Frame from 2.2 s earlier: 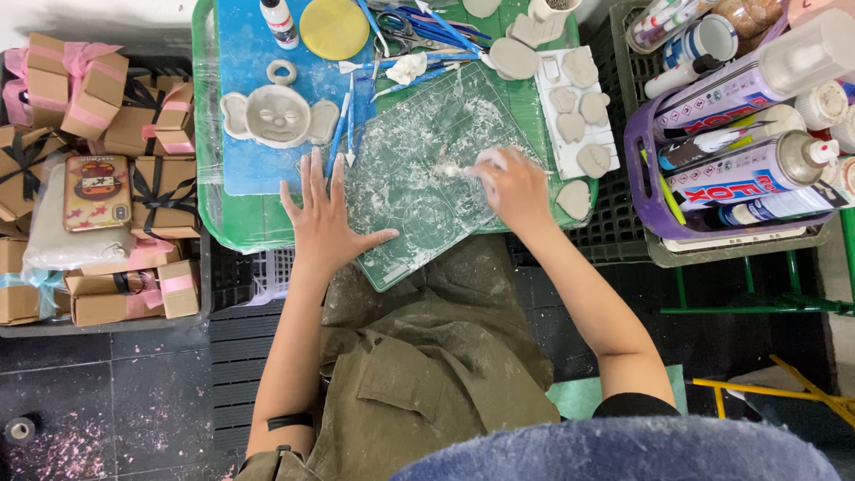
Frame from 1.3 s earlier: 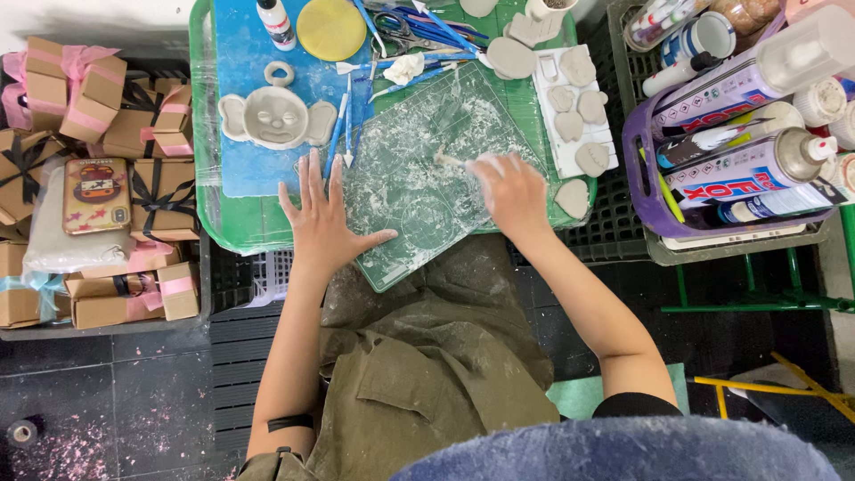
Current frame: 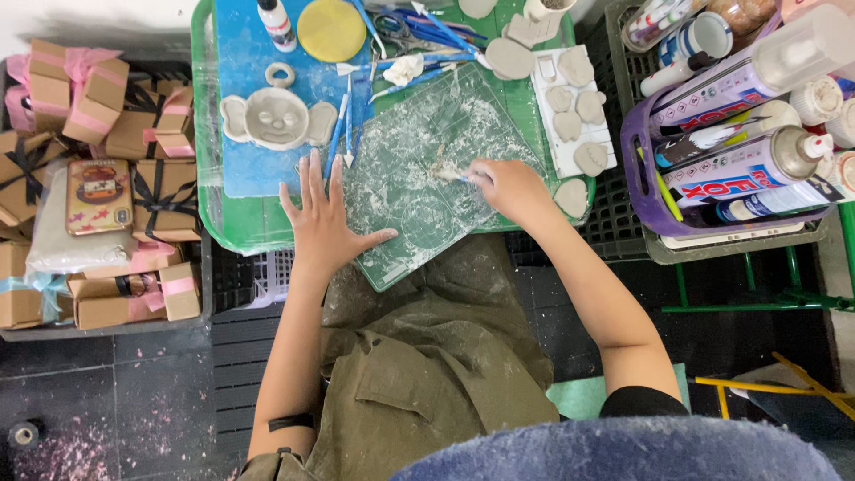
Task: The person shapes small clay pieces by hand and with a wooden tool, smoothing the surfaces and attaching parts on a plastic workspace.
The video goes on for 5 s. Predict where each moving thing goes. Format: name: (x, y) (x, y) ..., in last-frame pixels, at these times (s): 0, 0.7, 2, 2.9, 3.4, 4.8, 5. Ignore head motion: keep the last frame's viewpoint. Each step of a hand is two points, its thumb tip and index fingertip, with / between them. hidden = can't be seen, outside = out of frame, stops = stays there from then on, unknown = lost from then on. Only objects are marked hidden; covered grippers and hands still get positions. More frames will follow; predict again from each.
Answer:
blue sculpting tool with white spade tip: (470, 179) (467, 161) (479, 172) (461, 172) (464, 181) (477, 185) (480, 180)
right hand: (470, 175)/(468, 173) (473, 159)/(472, 155) (484, 181)/(478, 173) (470, 178)/(460, 168) (466, 189)/(458, 185) (482, 191)/(472, 176) (486, 191)/(482, 183)

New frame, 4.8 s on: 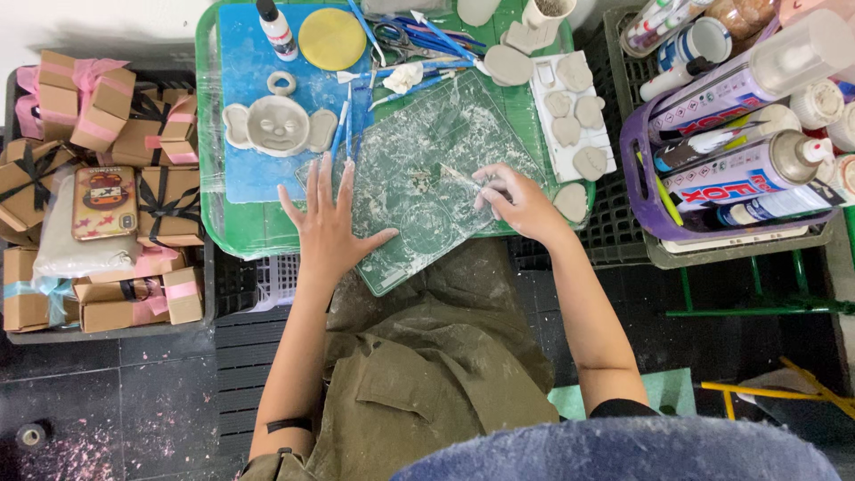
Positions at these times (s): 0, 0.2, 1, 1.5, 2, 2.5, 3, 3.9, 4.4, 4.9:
blue sculpting tool with white spade tip: (478, 188) (483, 183) (470, 214) (492, 218) (481, 211) (504, 205) (491, 192) (473, 190) stops
left hand: (397, 235)/(346, 166) (396, 232)/(347, 164) (434, 193)/(433, 177) (452, 205)/(454, 184) (424, 175)/(432, 174) (428, 198)/(413, 163) (410, 191)/(417, 171) (422, 196)/(422, 172) (424, 188)/(422, 179) (406, 198)/(398, 172)
right hand: (483, 194)/(473, 179) (487, 194)/(484, 187) (469, 209)/(461, 205) (493, 218)/(488, 216) (481, 219)/(476, 217) (491, 197)/(484, 196) (479, 198)/(470, 195) (491, 137)/(494, 132) (436, 178)/(437, 173) (459, 183)/(461, 173)

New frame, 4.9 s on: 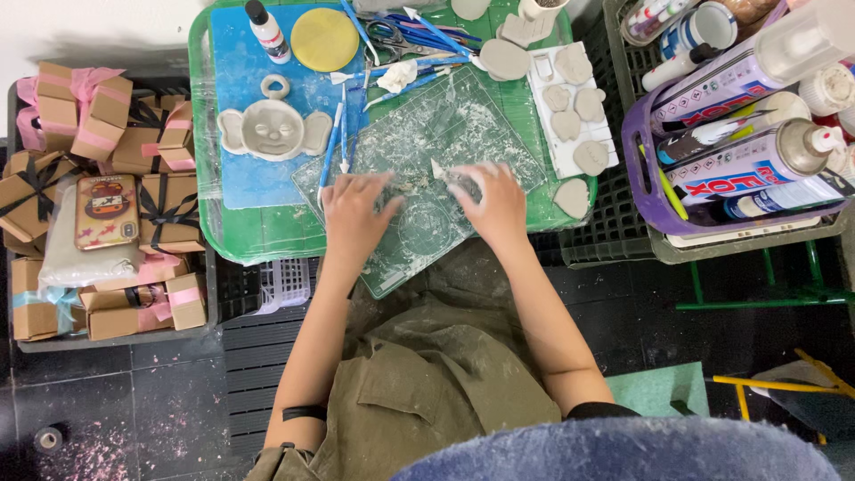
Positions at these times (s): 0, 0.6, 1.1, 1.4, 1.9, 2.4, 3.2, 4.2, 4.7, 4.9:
blue sculpting tool with white spade tip: (452, 188) (446, 202) (446, 203) (452, 201) (456, 204) (457, 204) (460, 202) (439, 188) (412, 190) (384, 195)
left hand: (399, 201)/(390, 176) (432, 204)/(426, 195) (416, 192)/(428, 189) (428, 206)/(426, 180) (417, 195)/(427, 182) (441, 210)/(437, 188) (397, 192)/(409, 184) (416, 197)/(411, 195) (390, 195)/(401, 179) (396, 204)/(398, 187)
right hand: (452, 184)/(454, 174) (445, 205)/(442, 192) (445, 209)/(443, 197) (449, 206)/(448, 192) (451, 209)/(453, 196) (455, 207)/(455, 196) (451, 206)/(460, 196) (452, 200)/(452, 186) (429, 207)/(427, 195) (402, 210)/(412, 205)

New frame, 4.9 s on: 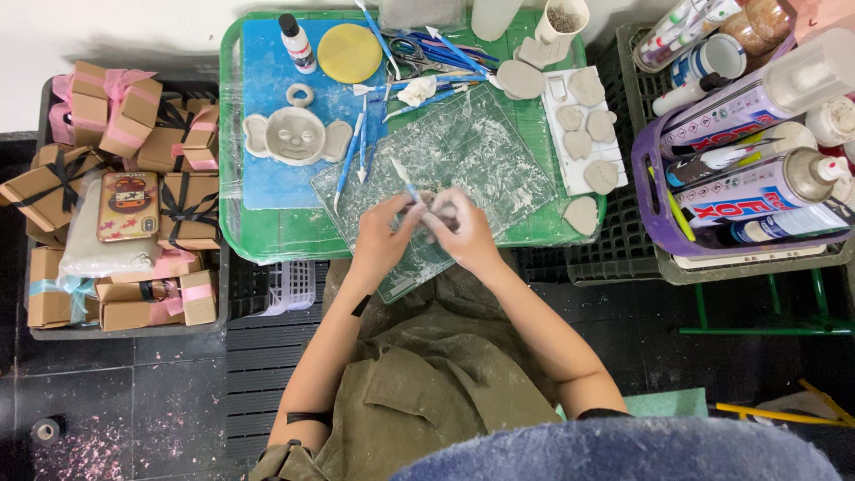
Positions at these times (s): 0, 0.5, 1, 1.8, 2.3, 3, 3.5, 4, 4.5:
blue sculpting tool with white spade tip: (417, 198) (362, 207) (389, 194) (421, 187) (427, 196) (439, 170) stops
blue sculpting tool with thin curved tip: (426, 102) (430, 94) (445, 194) (448, 221) (469, 194) (481, 177) (463, 212) (461, 216) (487, 187)
left hand: (422, 210)/(425, 193) (356, 204)/(372, 192) (387, 211)/(395, 186) (418, 214)/(419, 186) (423, 220)/(438, 203) (421, 198)/(427, 199) (426, 195)/(426, 198) (431, 196)/(432, 198) (425, 196)/(432, 187)
right hand: (427, 216)/(436, 211) (406, 113)/(408, 108) (421, 184)/(415, 175) (437, 211)/(433, 205) (453, 184)/(453, 181) (466, 169)/(465, 162) (451, 196)/(450, 195) (450, 202)/(442, 189) (475, 171)/(476, 170)

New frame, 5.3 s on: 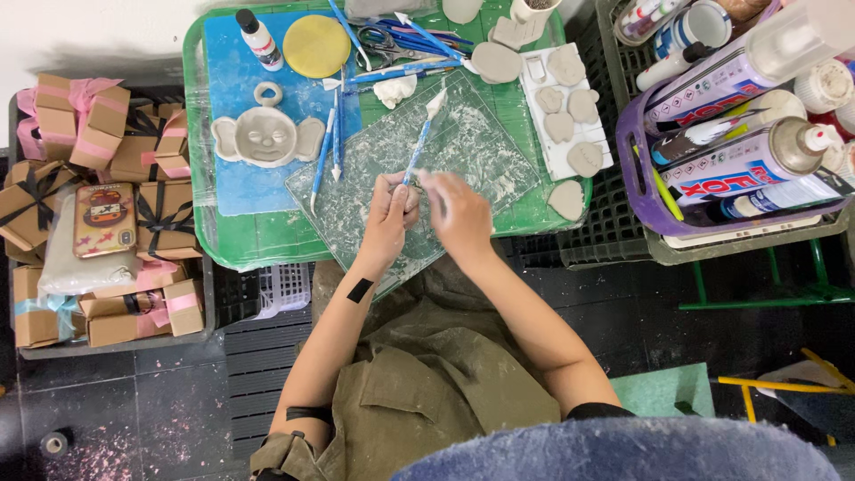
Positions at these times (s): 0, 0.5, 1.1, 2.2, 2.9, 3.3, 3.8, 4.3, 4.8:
blue sculpting tool with white spade tip: (415, 155) (418, 155) (417, 156) (414, 169) (414, 176) (416, 173) (417, 165) stops
blue sculpting tool with thin curved tip: (441, 202) (445, 198) (437, 204) (438, 204) (458, 175) (446, 184) (429, 207) (437, 202) (442, 208)
right hand: (430, 187)/(422, 176) (430, 183)/(422, 177) (425, 189)/(418, 179) (429, 190)/(422, 179) (444, 161)/(447, 163) (431, 171)/(432, 168) (414, 192)/(415, 192) (426, 196)/(420, 184) (427, 195)/(426, 191)

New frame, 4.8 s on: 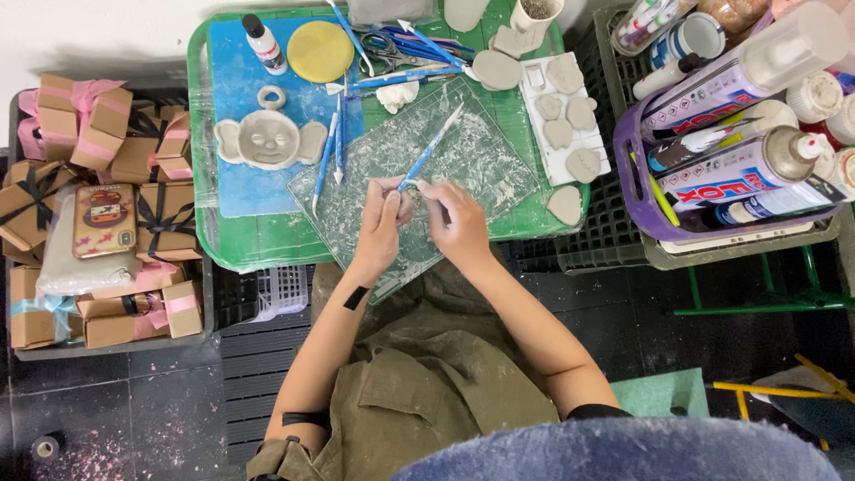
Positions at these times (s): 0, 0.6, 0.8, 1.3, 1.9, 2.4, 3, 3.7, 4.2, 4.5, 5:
blue sculpting tool with white spade tip: (418, 164) (415, 174) (414, 174) (415, 175) (411, 168) (415, 172) (413, 174) (413, 174) (409, 177) (411, 174) (387, 182)
blue sculpting tool with thin curved tip: (442, 210) (464, 174) (453, 188) (456, 185) (445, 202) (464, 176) (459, 181) (462, 182) (447, 202) (454, 191) (468, 191)
left hand: (396, 194)/(406, 186) (395, 203)/(405, 198) (395, 201)/(402, 198) (394, 205)/(400, 182) (394, 201)/(403, 191) (402, 206)/(402, 193) (402, 202)/(399, 187) (402, 205)/(397, 186) (391, 200)/(398, 191) (387, 204)/(397, 194) (369, 209)/(370, 199)
right hand: (428, 197)/(427, 193) (452, 159)/(451, 160) (440, 174)/(437, 167) (440, 176)/(439, 166) (428, 187)/(427, 185) (452, 164)/(450, 163) (442, 171)/(441, 169) (447, 169)/(446, 167) (432, 185)/(433, 187) (440, 174)/(439, 177) (454, 180)/(454, 173)

